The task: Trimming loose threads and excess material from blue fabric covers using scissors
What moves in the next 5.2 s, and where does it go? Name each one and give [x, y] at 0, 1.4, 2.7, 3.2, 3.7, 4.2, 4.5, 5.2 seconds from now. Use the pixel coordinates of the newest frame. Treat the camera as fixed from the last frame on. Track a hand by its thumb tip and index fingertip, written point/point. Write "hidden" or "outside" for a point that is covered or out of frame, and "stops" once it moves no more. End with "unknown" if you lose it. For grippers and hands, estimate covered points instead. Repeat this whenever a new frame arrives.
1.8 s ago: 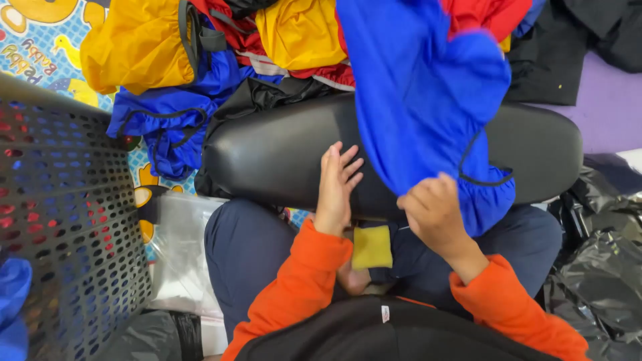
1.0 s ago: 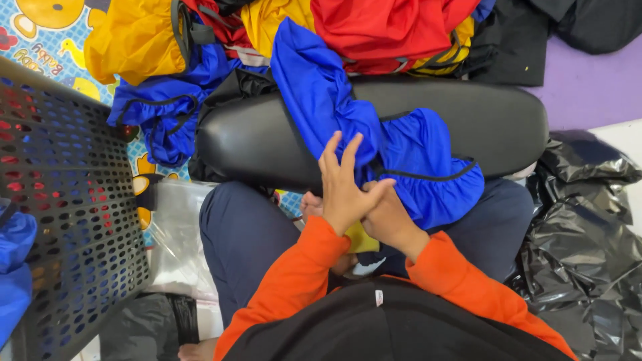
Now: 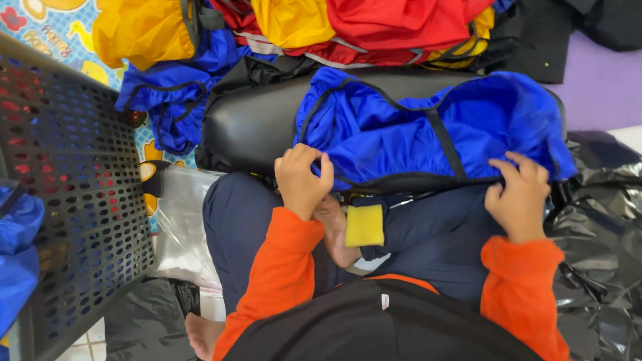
blue fabric cover with black elastic trim: [431, 135] [429, 139] [421, 159] [431, 158] [434, 154] [433, 170] [424, 165] [342, 111]
left hand: [324, 157]/[321, 162] [340, 158]/[344, 134] [306, 129]/[304, 146] [387, 187]/[380, 149] [366, 164]/[363, 167] [354, 156]/[360, 170] [350, 155]/[354, 168] [279, 126]/[292, 126]
right hand: [500, 189]/[491, 162] [427, 141]/[435, 124] [420, 132]/[415, 145] [372, 163]/[376, 170] [410, 167]/[406, 164] [402, 178]/[409, 160] [402, 175]/[414, 161] [427, 210]/[425, 206]

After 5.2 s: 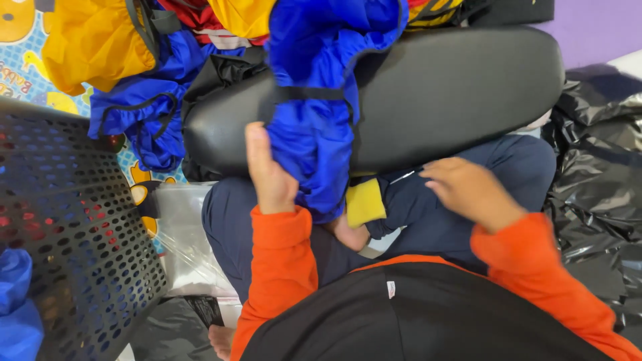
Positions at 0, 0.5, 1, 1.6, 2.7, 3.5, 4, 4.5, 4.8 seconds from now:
blue fabric cover with black elastic trim: [321, 95] [337, 108] [338, 115] [334, 116] [340, 114] stops
black-handled scissors: [409, 176] [409, 176] [409, 176] [425, 194] [387, 188] [379, 185] stops
left hand: [257, 124]/[271, 122] [299, 133]/[301, 136] [320, 141]/[312, 124] [306, 138]/[312, 120] [339, 165]/[339, 137] [347, 171]/[350, 147] [342, 165]/[348, 152] [353, 168]/[349, 149] [351, 166]/[349, 149]
right hand: [429, 181]/[426, 177] [422, 172]/[419, 170] [421, 180]/[430, 177] [447, 206]/[439, 188] [413, 203]/[381, 193] [402, 198]/[377, 194] [401, 199]/[376, 196] [397, 202]/[376, 196] [396, 203]/[375, 196]

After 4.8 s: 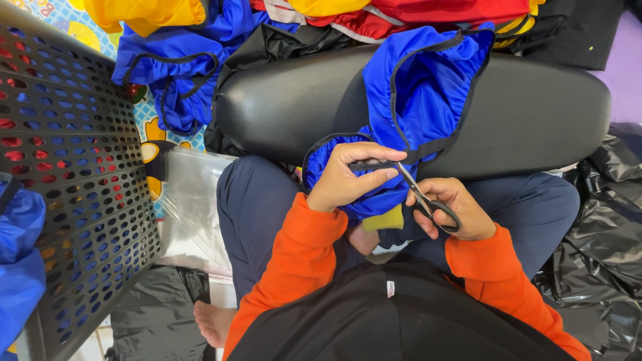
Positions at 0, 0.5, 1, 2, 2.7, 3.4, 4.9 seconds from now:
black-handled scissors: [422, 197] [460, 181] [434, 187] [455, 172] [431, 192] [423, 186] [426, 189]
left hand: [399, 173]/[402, 156] [400, 174]/[406, 151] [402, 180]/[414, 151] [407, 178]/[417, 171] [395, 154]/[399, 159] [397, 155]/[402, 155] [396, 154]/[403, 160]
right hand: [437, 220]/[409, 207] [420, 206]/[440, 174] [401, 175]/[415, 168] [453, 159]/[458, 144] [410, 204]/[430, 179] [416, 194]/[429, 177] [418, 198]/[427, 182]

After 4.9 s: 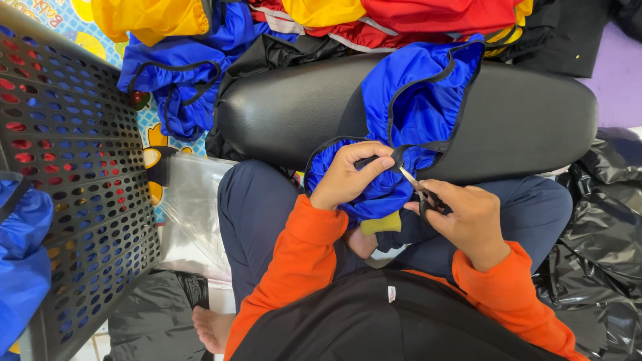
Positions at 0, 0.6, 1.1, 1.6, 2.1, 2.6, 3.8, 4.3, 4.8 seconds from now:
black-handled scissors: [421, 191] [434, 198] [435, 191] [430, 189] [419, 196] [433, 210] [425, 208] [425, 209] [439, 216]
left hand: [391, 157]/[398, 162] [392, 157]/[399, 158] [393, 165]/[402, 152] [394, 169]/[402, 152] [386, 162]/[377, 138] [397, 186]/[407, 162] [391, 186]/[410, 175] stops
right hand: [414, 200]/[422, 184] [418, 209]/[432, 193] [412, 198]/[434, 182] [412, 196]/[430, 181] [402, 210]/[421, 191] [443, 236]/[418, 222] [427, 231]/[416, 221] [421, 234]/[417, 221] [448, 254]/[425, 226]

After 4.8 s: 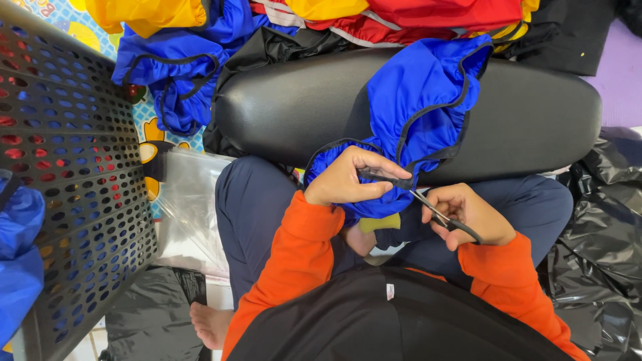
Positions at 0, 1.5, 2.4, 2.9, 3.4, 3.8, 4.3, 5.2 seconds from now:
blue fabric cover with black elastic trim: [409, 125] [403, 154] [428, 169] [431, 148] [437, 139] [432, 146] [440, 114] [457, 143]
black-handled scissors: [439, 216] [487, 109] [574, 94] [547, 134] [512, 134] [521, 114] [521, 105] [590, 93]
left hand: [392, 185]/[410, 173] [357, 172]/[372, 138] [420, 161]/[412, 160] [383, 120]/[376, 133] [476, 151]/[485, 96] [455, 138]/[447, 129] [418, 83]/[414, 93] [406, 69]/[402, 99]
right hand: [448, 254]/[425, 225] [453, 109]/[492, 85] [545, 123]/[546, 88] [539, 162]/[518, 112] [488, 154]/[484, 120] [482, 139]/[494, 92] [473, 99]/[516, 72] [568, 135]/[574, 88]

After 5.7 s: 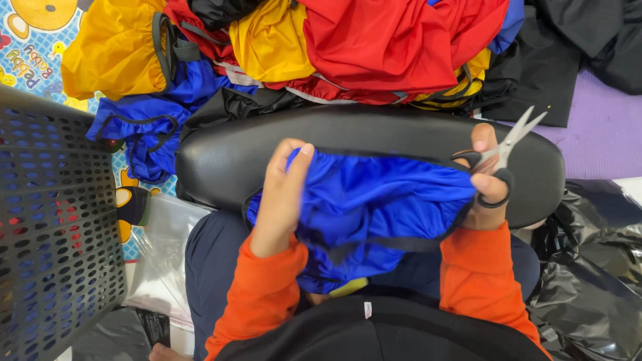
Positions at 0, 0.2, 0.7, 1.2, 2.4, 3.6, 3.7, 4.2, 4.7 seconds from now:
blue fabric cover with black elastic trim: [371, 211] [370, 211] [339, 212] [334, 204] [374, 224] [368, 219] [367, 218] [361, 214] [360, 214]
black-handled scissors: [500, 157] [459, 174] [479, 156] [415, 180] [457, 182] [463, 174] [457, 167] [468, 200] [429, 196]
left hand: [307, 147]/[311, 152] [352, 175]/[352, 133] [358, 177]/[350, 171] [317, 169]/[300, 184] [364, 178]/[377, 183] [374, 193]/[352, 208] [371, 192]/[349, 207] [354, 178]/[349, 181] [345, 175]/[368, 153]
right hand: [474, 180]/[484, 151] [430, 199]/[443, 160] [438, 185]/[459, 143] [380, 203]/[394, 173] [435, 213]/[431, 186] [462, 210]/[445, 172] [462, 196]/[441, 164] [459, 241]/[455, 190] [422, 227]/[415, 195]

